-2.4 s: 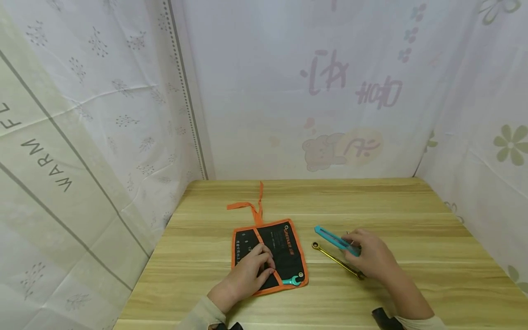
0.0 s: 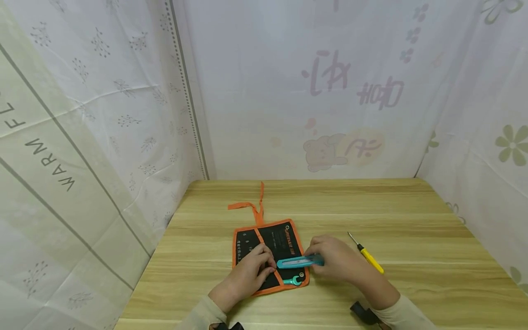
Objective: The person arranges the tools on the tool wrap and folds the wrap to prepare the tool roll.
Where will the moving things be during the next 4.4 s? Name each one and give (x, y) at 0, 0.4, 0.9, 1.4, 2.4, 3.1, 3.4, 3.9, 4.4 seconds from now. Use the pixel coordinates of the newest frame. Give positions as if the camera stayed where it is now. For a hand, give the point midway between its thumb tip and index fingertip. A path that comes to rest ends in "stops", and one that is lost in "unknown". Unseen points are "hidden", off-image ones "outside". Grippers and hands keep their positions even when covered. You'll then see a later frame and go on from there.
blue utility knife: (300, 262) (298, 261) (298, 262) (295, 261) (291, 260) (284, 261) stops
right hand: (302, 265) (299, 262) (298, 262) (295, 262) (289, 260) (283, 266) (279, 265) (292, 261) (298, 261)

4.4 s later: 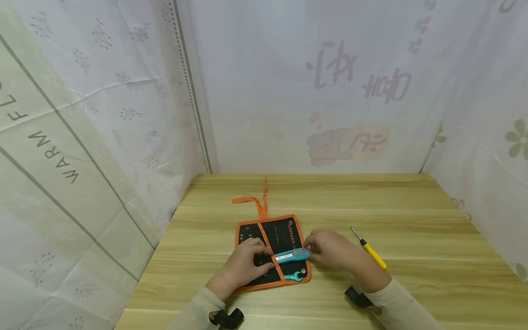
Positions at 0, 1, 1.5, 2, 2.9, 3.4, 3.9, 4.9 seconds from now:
left hand: (267, 263) (268, 262) (269, 262) (268, 262) (261, 252) (262, 247) (262, 245) (264, 251)
right hand: (300, 256) (286, 261) (285, 261) (285, 260) (294, 255) (312, 244) (342, 236) (365, 243)

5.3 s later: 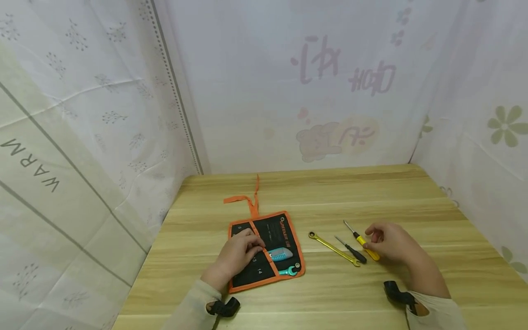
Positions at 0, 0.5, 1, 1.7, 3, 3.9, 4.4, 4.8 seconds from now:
yellow-handled screwdriver: (361, 241) (362, 240) (361, 239) (355, 235) (338, 232) (323, 227) (311, 226) (304, 230)
right hand: (359, 243) (360, 249) (360, 249) (353, 242) (337, 238) (322, 233) (310, 231) (303, 233)

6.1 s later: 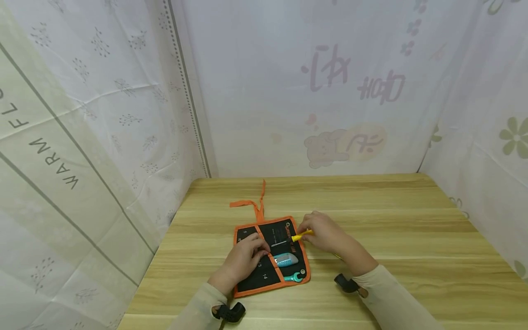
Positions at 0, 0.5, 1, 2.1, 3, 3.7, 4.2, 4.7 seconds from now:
yellow-handled screwdriver: (295, 238) (290, 241) (284, 244) (276, 249) stops
right hand: (293, 239) (287, 242) (282, 245) (271, 249) (285, 245) (281, 248) stops

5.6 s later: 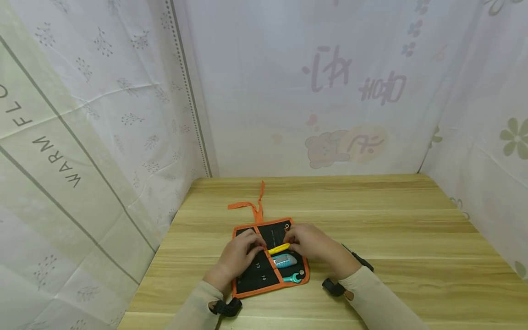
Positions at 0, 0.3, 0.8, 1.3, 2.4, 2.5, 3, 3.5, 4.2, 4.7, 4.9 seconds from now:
right hand: (280, 248) (285, 245) (293, 241) (306, 240) (340, 242) (342, 245) (351, 258) (356, 265) (357, 266) (357, 264) (357, 261)

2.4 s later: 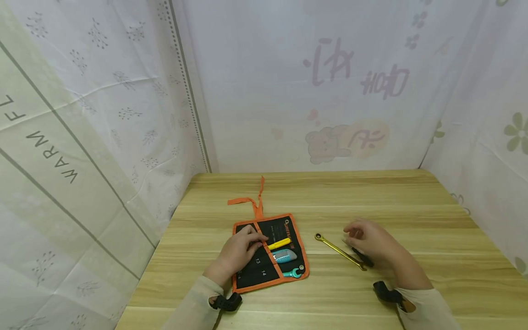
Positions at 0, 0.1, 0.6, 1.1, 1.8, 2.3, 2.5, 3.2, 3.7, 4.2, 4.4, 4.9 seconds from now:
small black screwdriver: (359, 255) (359, 255) (359, 255) (357, 252) (357, 251) (357, 250) (358, 247) (350, 241) (344, 237) (333, 233) (331, 232) (324, 229)
right hand: (340, 238) (343, 241) (352, 254) (357, 260) (358, 262) (358, 259) (358, 257) (352, 249) (344, 243) (333, 238) (332, 237) (323, 234)

